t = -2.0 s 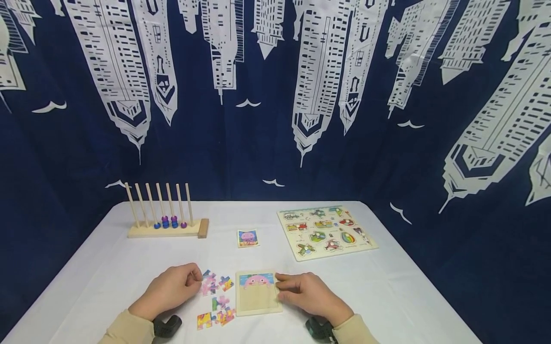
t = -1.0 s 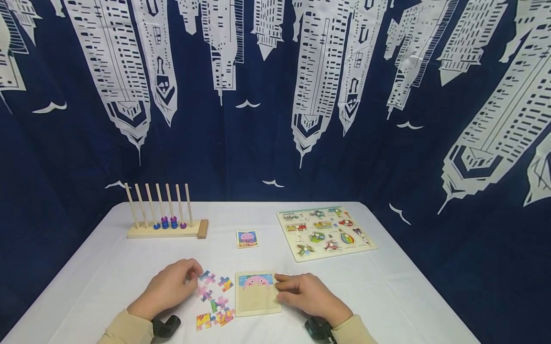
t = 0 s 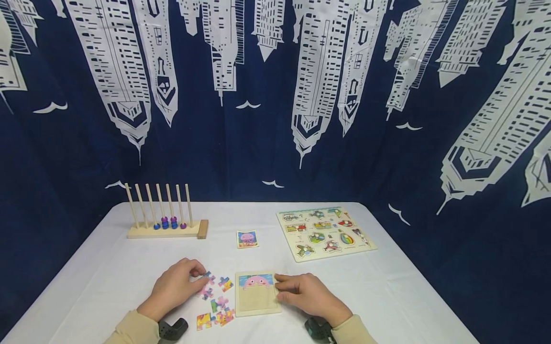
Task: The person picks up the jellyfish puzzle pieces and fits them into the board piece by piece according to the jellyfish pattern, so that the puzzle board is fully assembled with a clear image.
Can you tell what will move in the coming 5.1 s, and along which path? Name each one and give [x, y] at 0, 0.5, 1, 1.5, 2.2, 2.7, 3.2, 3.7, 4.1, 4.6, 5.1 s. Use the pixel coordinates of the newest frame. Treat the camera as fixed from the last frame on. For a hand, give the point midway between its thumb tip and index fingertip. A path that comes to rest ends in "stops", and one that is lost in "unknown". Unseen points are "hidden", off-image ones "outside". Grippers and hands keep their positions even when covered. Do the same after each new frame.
blue and pink jigsaw edge piece: [209, 278] [209, 277] [215, 276] [221, 279] [223, 281] [236, 279] [262, 285] [270, 291] stops
left hand: [213, 278] [214, 278] [219, 277] [227, 278] [230, 279] [239, 276] [266, 282] [275, 287] stops

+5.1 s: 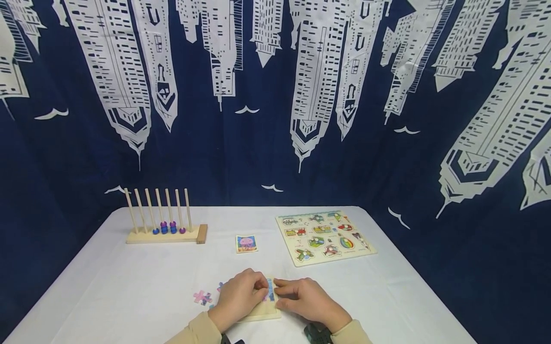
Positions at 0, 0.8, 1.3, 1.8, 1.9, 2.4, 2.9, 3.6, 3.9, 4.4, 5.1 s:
pink jigsaw center piece: [202, 297] [202, 297] [202, 297] [204, 298] [204, 298] [201, 295] [202, 292] [204, 290] [211, 289] [237, 294] [259, 297]
left hand: [274, 292] [209, 255] [202, 271] [208, 292] [207, 293] [208, 297] [208, 294] [209, 292] [214, 290] [243, 296] [263, 298]

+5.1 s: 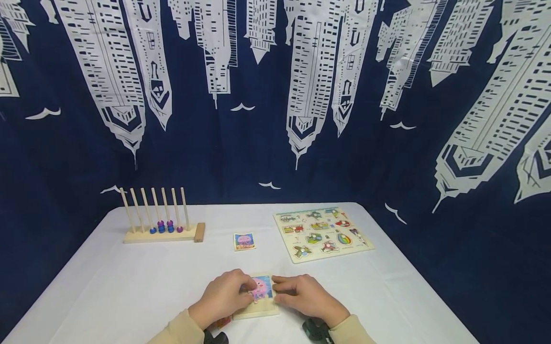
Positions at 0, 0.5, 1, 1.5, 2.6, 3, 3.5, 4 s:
left hand: [261, 296] [262, 296] [262, 298] [263, 298] [262, 296] [259, 295] [258, 299] [209, 276]

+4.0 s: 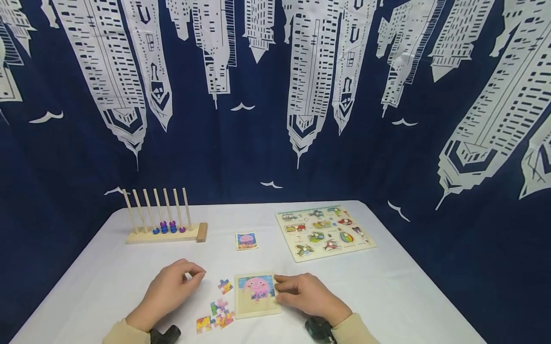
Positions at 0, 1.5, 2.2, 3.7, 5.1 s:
green and pink jigsaw edge piece: [219, 307] [219, 303] [220, 302] [234, 296] [246, 295]
left hand: [211, 276] [221, 305] [223, 305] [238, 296] [255, 298]

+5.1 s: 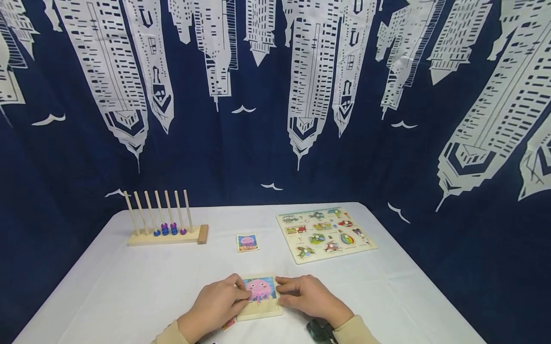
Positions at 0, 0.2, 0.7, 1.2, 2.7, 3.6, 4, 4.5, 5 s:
yellow and blue jigsaw corner piece: hidden hidden hidden hidden [225, 287] [225, 290] [228, 289] [255, 302] [270, 306]
left hand: [257, 300] [256, 299] [256, 298] [246, 282] [230, 291] [229, 291] [233, 290] [259, 302] [275, 304]

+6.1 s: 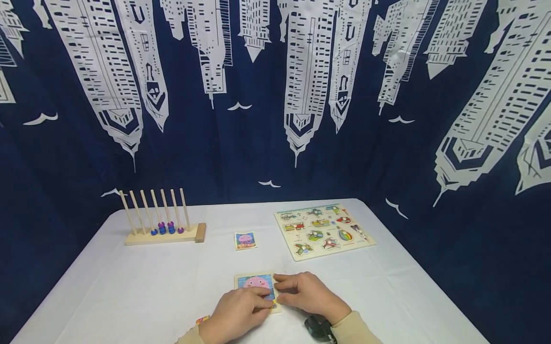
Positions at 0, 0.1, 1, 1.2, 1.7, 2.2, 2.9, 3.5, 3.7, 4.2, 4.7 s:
orange and pink jigsaw edge piece: [224, 319] [224, 319] [224, 319] [224, 319] [224, 315] [219, 310] [220, 302] [240, 304] [246, 305] [261, 305] [261, 304]
left hand: [279, 308] [280, 309] [222, 287] [226, 300] [230, 321] [226, 316] [228, 305] [249, 305] [254, 307] [267, 307] [265, 303]

